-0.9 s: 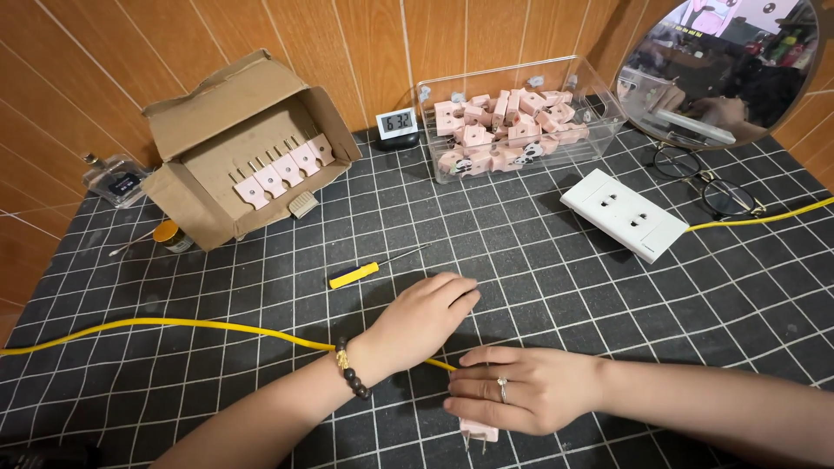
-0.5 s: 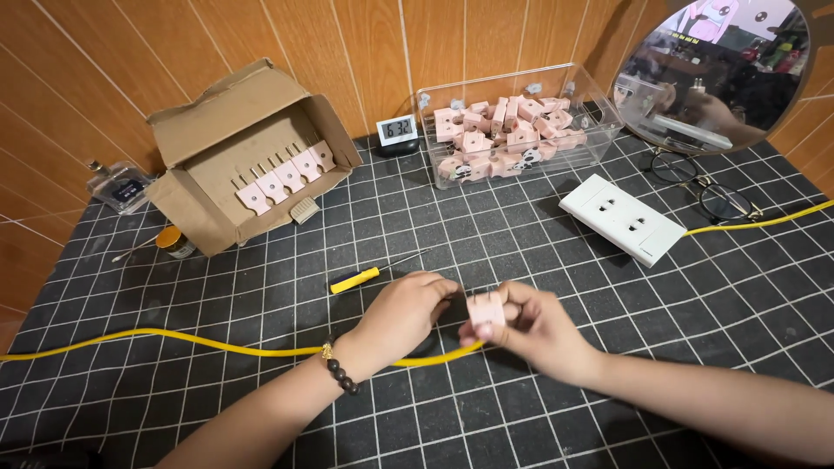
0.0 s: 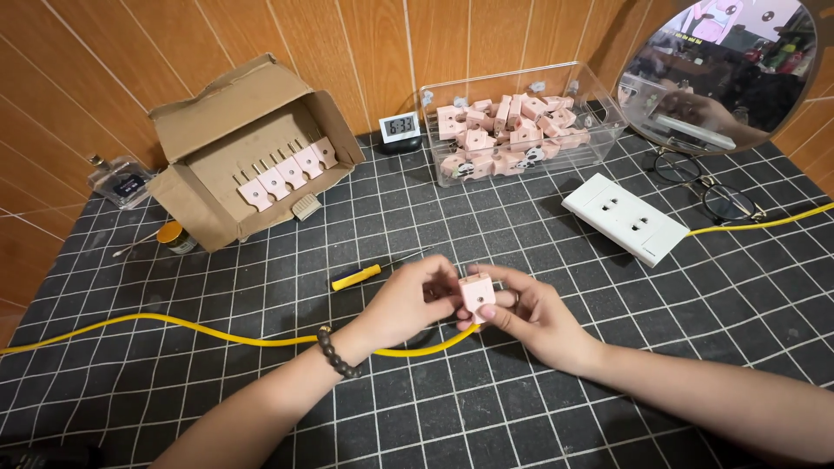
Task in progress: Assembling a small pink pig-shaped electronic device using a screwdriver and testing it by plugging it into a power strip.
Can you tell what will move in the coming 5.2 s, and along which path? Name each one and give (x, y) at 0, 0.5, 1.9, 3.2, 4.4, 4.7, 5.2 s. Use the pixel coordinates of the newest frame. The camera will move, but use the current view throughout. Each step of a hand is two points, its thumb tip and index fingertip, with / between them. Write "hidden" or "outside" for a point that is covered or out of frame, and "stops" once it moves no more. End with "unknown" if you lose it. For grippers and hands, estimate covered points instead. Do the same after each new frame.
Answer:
pink plug with yellow cable: (478, 296) (485, 275) (484, 277) (478, 284) (482, 280) (478, 285) (485, 272)
yellow and blue screwdriver: (367, 272) (367, 272) (421, 300) (463, 308) (463, 309) (462, 309) (388, 234)
left hand: (460, 305)/(460, 285) (454, 285)/(457, 263) (437, 290)/(403, 318) (445, 350)/(463, 340) (452, 328)/(452, 324) (441, 337)/(452, 315) (386, 242)/(394, 228)
right hand: (480, 310)/(466, 269) (484, 285)/(474, 275) (487, 291)/(478, 283) (481, 304)/(481, 294) (484, 298)/(482, 290) (480, 304)/(479, 297) (482, 283)/(481, 283)

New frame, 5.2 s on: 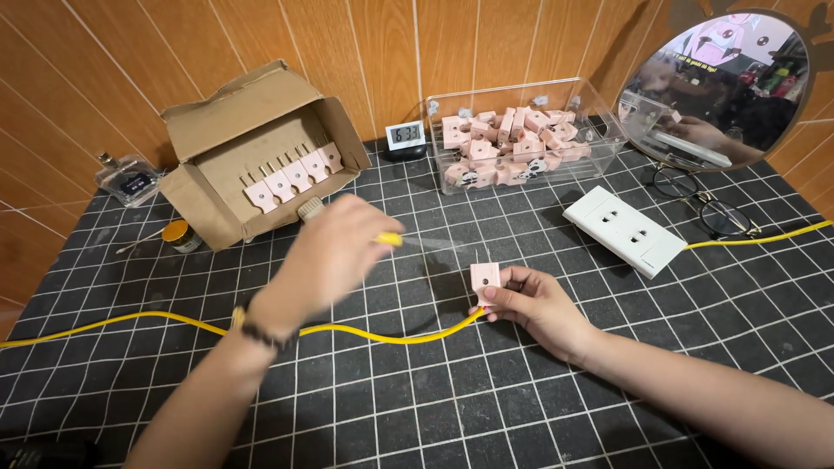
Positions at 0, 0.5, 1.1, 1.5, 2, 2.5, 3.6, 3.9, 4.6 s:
pink plug with yellow cable: (485, 280) (483, 291) (482, 338) (462, 299) (438, 285) (454, 303) stops
yellow and blue screwdriver: (392, 240) (361, 252) stops
white power strip: (624, 231) (624, 231) (624, 231) (614, 227) (473, 319) (473, 316) (477, 306) stops
left hand: (389, 248)/(398, 234) (496, 384)/(507, 364) (484, 347)/(489, 314) (456, 304)/(456, 287) (451, 290)/(442, 279) (464, 313)/(445, 297) (468, 344)/(455, 268) (467, 345)/(458, 282) (467, 346)/(453, 264)
right hand: (482, 291)/(480, 291) (494, 287)/(469, 264) (489, 326)/(482, 334) (595, 267)/(643, 232) (492, 355)/(485, 287) (483, 356)/(476, 285) (488, 342)/(482, 267) (487, 341)/(476, 277) (488, 342)/(483, 258)

